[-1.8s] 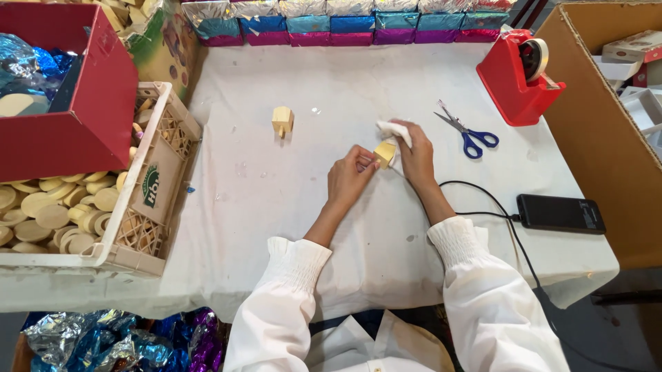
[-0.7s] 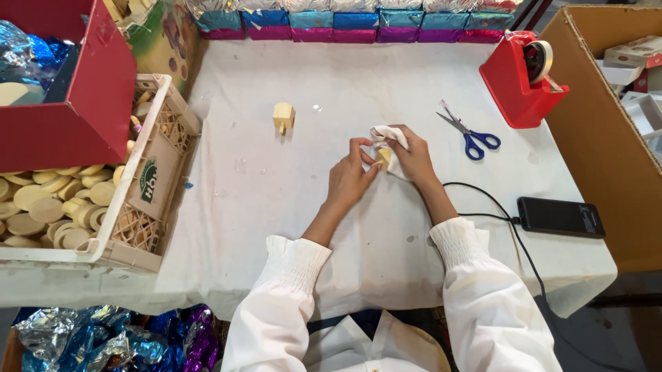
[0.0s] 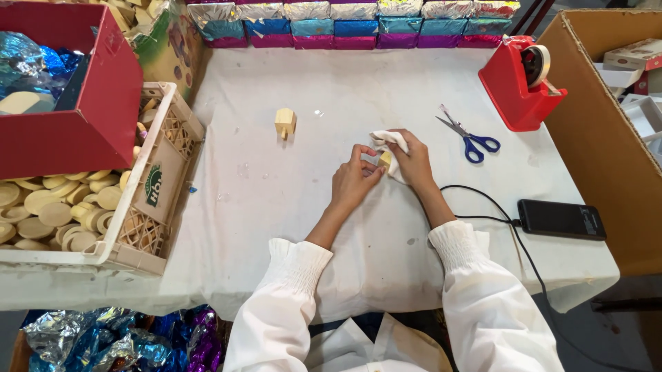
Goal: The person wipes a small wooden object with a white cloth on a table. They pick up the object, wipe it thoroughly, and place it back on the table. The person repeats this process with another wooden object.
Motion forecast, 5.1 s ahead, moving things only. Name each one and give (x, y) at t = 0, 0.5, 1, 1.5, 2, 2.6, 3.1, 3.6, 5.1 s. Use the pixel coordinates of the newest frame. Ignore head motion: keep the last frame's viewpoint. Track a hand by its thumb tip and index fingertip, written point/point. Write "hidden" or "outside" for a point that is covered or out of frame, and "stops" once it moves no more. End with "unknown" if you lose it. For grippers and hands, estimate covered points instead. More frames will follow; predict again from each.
wooden dreidel: (385, 159) (378, 162) (382, 160) (385, 158) (390, 157) (389, 151) (398, 163) (385, 153) hidden
white cloth: (392, 148) (385, 155) (377, 155) (400, 137) (403, 149) (415, 137) (410, 145) (399, 145) (395, 148)
left hand: (383, 169)/(372, 157) (377, 168)/(363, 150) (377, 170)/(366, 151) (377, 169)/(360, 141) (385, 167)/(374, 151) (380, 160)/(363, 147) (390, 172)/(373, 155) (378, 164)/(362, 153) (388, 178)/(369, 156)
right hand: (389, 143)/(387, 133) (384, 150)/(378, 137) (385, 148)/(383, 134) (401, 136)/(401, 126) (391, 141)/(393, 138) (430, 126)/(414, 122) (423, 126)/(412, 124) (405, 134)/(395, 129) (382, 141)/(384, 135)

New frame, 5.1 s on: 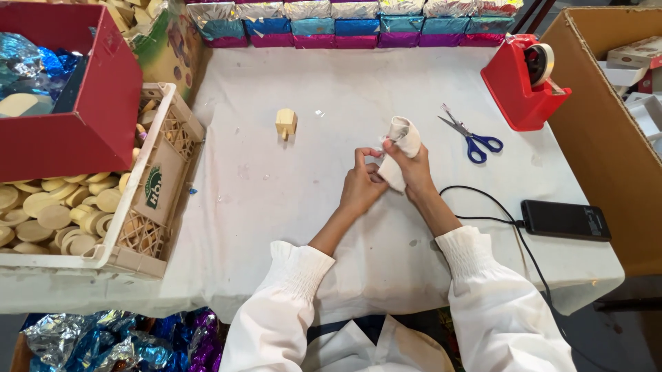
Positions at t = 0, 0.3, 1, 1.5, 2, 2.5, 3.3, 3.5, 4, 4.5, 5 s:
wooden dreidel: hidden (395, 168) (391, 144) (397, 152) (389, 161) (391, 172) (391, 159) (394, 158) (396, 163) (362, 149) (375, 148)
white cloth: (399, 148) (411, 141) (417, 142) (410, 145) (401, 147) (403, 142) (406, 146) (411, 146) (409, 147) (431, 143) (394, 152)
left hand: (392, 178)/(373, 156) (401, 186)/(382, 161) (388, 164)/(369, 148) (399, 173)/(383, 153) (397, 179)/(382, 153) (398, 184)/(395, 158) (395, 170)/(385, 148) (398, 171)/(388, 147) (397, 173)/(396, 149) (361, 144)/(359, 142) (371, 161)/(365, 151)
right hand: (386, 142)/(388, 135) (406, 130)/(404, 130) (429, 125)/(407, 122) (414, 130)/(397, 137) (400, 138)/(394, 147) (406, 135)/(403, 137) (403, 143)/(405, 140) (405, 143)/(408, 140) (403, 141)/(404, 142) (434, 124)/(419, 134) (390, 141)/(378, 143)

